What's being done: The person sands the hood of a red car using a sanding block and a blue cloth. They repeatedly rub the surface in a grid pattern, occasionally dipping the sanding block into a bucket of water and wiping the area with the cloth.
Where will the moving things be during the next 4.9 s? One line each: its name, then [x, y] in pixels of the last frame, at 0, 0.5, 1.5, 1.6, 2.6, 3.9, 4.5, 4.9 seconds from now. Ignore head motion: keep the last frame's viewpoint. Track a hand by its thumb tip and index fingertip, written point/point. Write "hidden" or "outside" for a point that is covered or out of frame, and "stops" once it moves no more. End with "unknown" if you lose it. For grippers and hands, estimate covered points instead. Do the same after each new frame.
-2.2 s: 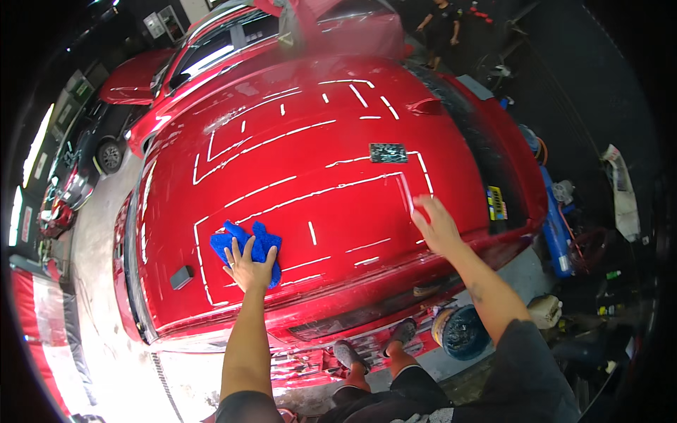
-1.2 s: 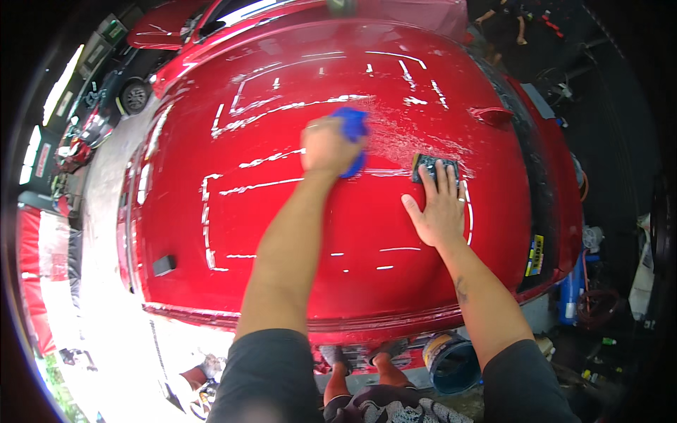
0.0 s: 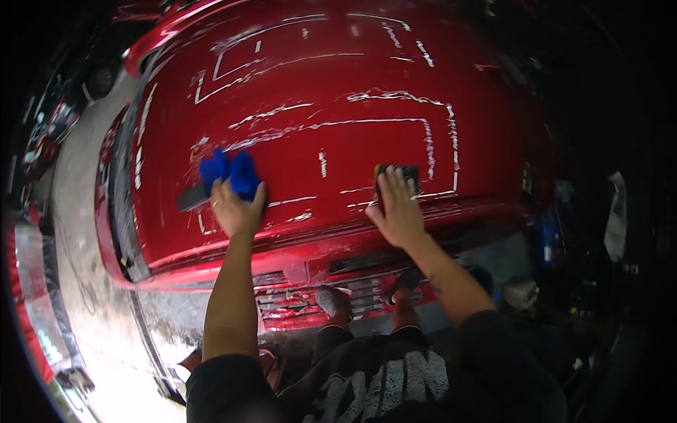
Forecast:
blue microfiber cloth: [231, 173] [223, 206] [229, 205] [229, 202] [223, 206] [225, 215] [230, 201] [227, 208]
yellow-backed dark sandpaper sheet: [397, 181] [389, 119] [401, 194] [404, 195] [377, 155] [347, 68] [370, 199] [339, 26]
left hand: [259, 186]/[228, 177] [249, 205]/[218, 213] [251, 200]/[218, 209] [253, 199]/[220, 207] [251, 205]/[219, 212] [256, 216]/[222, 219] [259, 202]/[224, 207] [260, 208]/[226, 211]
right hand: [369, 209]/[386, 174] [362, 155]/[377, 120] [369, 221]/[383, 181] [373, 229]/[385, 190] [353, 202]/[364, 162] [339, 102]/[346, 72] [354, 241]/[357, 199] [322, 41]/[334, 24]

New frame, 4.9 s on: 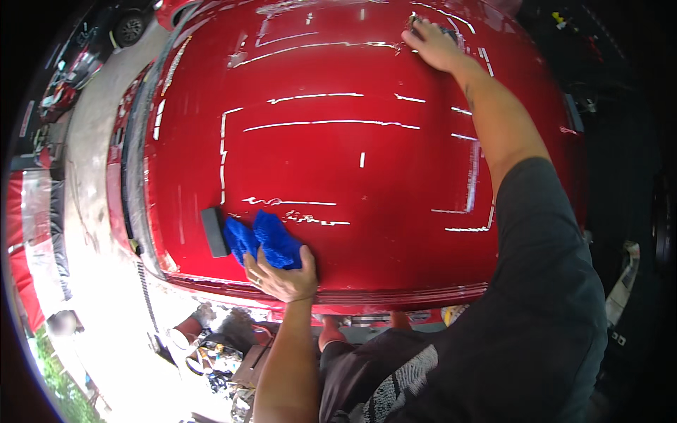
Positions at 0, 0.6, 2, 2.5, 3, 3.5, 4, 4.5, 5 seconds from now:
blue microfiber cloth: [262, 240] [263, 239] [253, 240] [256, 225] [332, 231] [333, 237] [327, 238] [322, 244] [321, 250]
yellow-backed dark sandpaper sheet: [434, 34] [446, 192] [463, 86] [470, 257] [484, 202] [487, 55] [494, 199] [483, 97] [502, 105]
left hand: [302, 244]/[261, 244] [299, 244]/[258, 245] [285, 242]/[245, 246] [290, 223]/[243, 230] [371, 235]/[332, 232] [367, 247]/[332, 243] [361, 245]/[328, 242] [358, 250]/[324, 246] [358, 254]/[322, 252]
right hand: [406, 43]/[421, 24] [419, 227]/[432, 184] [430, 105]/[451, 76] [437, 287]/[456, 255] [450, 228]/[471, 190] [456, 61]/[467, 45] [470, 235]/[480, 193] [458, 119]/[471, 90] [479, 124]/[492, 94]

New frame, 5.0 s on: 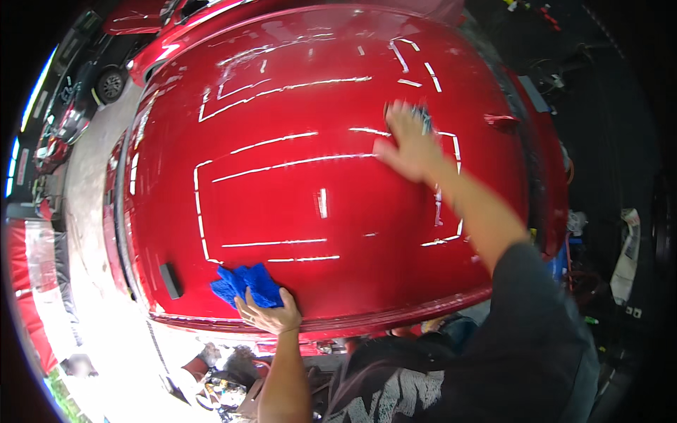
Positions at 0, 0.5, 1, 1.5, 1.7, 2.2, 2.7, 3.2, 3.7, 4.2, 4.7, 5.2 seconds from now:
blue microfiber cloth: [246, 286] [245, 277] [251, 276] [249, 272] [246, 283] [248, 276] [248, 279] [250, 277] [254, 276] [253, 267] [270, 263] [253, 263]
yellow-backed dark sandpaper sheet: [408, 118] [431, 221] [430, 65] [422, 269] [395, 126] [436, 244] [428, 62] [427, 239] [416, 137] [428, 261] [426, 260] [414, 261]
left hand: [280, 288]/[247, 287] [278, 281]/[245, 280] [282, 283]/[248, 282] [282, 278]/[247, 277] [280, 287]/[246, 286] [281, 280]/[247, 279] [283, 285]/[248, 282] [285, 280]/[250, 279] [292, 279]/[256, 277] [295, 271]/[256, 268] [303, 299]/[275, 269] [282, 291]/[254, 274]
right hand: [381, 147]/[398, 110] [403, 261]/[419, 217] [392, 79]/[408, 59] [397, 306]/[405, 265] [366, 158]/[380, 118] [408, 278]/[421, 238] [396, 74]/[410, 60] [410, 279]/[415, 238] [382, 164]/[394, 128] [402, 291]/[411, 264] [402, 292]/[412, 267] [394, 292]/[407, 265]

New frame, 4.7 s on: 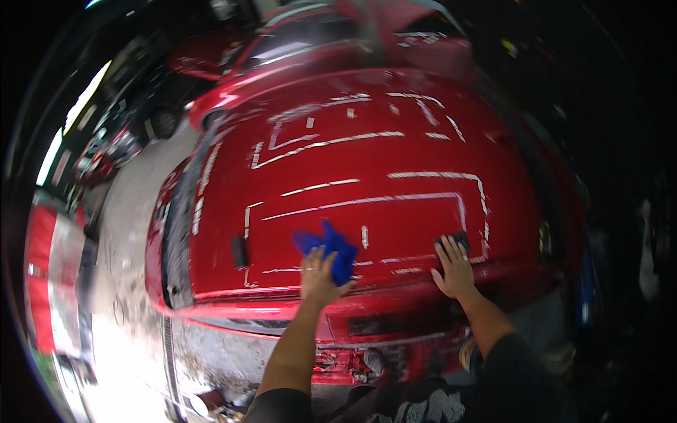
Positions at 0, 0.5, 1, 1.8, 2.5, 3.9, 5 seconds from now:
blue microfiber cloth: [327, 251] [313, 253] [307, 254] [393, 224] [425, 228] [417, 235] [417, 235]
yellow-backed dark sandpaper sheet: [452, 245] [443, 249] [435, 249] [415, 238] [439, 241] [507, 261] [504, 349]
left hand: [353, 281]/[332, 251] [334, 278]/[313, 256] [322, 277]/[303, 255] [414, 242]/[393, 223] [434, 244]/[433, 220] [489, 261]/[494, 246] [513, 350]/[509, 352]
right hand: [436, 270]/[440, 244] [429, 271]/[437, 244] [425, 271]/[433, 246] [445, 280]/[455, 261] [478, 379]/[480, 375] [468, 346]/[466, 345] [510, 353]/[511, 347]

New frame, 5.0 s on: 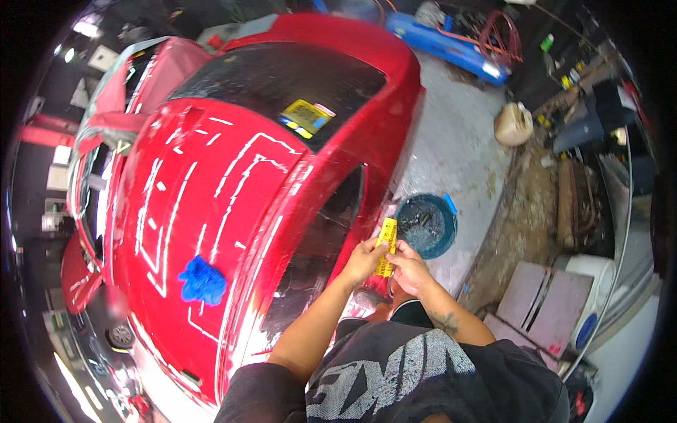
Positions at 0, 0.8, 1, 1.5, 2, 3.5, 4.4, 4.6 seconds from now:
yellow-backed dark sandpaper sheet: [386, 246] [284, 273] [236, 266] [260, 282] [262, 283] [285, 313] [413, 242] [411, 232]
left hand: [388, 245]/[393, 244] [253, 289]/[252, 277] [237, 299]/[238, 290] [252, 306]/[253, 291] [250, 314]/[256, 299] [276, 345]/[277, 338] [292, 393]/[295, 391] [272, 379]/[275, 377]
right hand: [387, 252]/[385, 242] [291, 259]/[285, 250] [255, 291]/[242, 268] [247, 277]/[246, 272] [257, 270]/[259, 270] [291, 327]/[288, 320] [413, 255]/[412, 251] [405, 247]/[407, 246]

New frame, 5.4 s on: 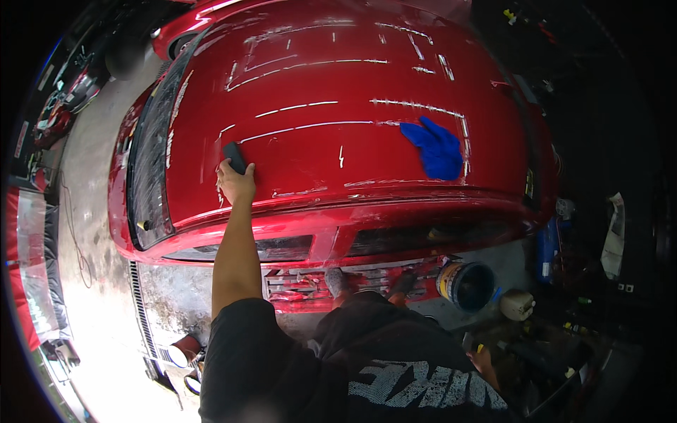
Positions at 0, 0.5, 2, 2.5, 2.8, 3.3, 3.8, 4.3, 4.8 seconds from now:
yellow-backed dark sandpaper sheet: [476, 347] [476, 346] [486, 343] [489, 250] [495, 275] [529, 213] [537, 203] [501, 286] [470, 316]
small dark gray sanding block: [235, 158] [408, 140] [305, 171] [487, 262] [494, 274] [532, 206] [528, 187] stops
left hand: [249, 166]/[228, 161] [408, 152]/[393, 145] [308, 174]/[299, 182] [472, 273]/[471, 259] [451, 177]/[444, 136] [451, 176]/[451, 158] [449, 171]/[451, 154] [443, 166]/[442, 147] [438, 167]/[440, 146]
right hand: [469, 351]/[473, 344] [465, 345]/[468, 340] [482, 347]/[477, 345] [479, 263]/[483, 250] [491, 272]/[493, 269] [528, 214]/[534, 208] [537, 206]/[537, 202] [500, 287]/[500, 288] [472, 320]/[475, 315]

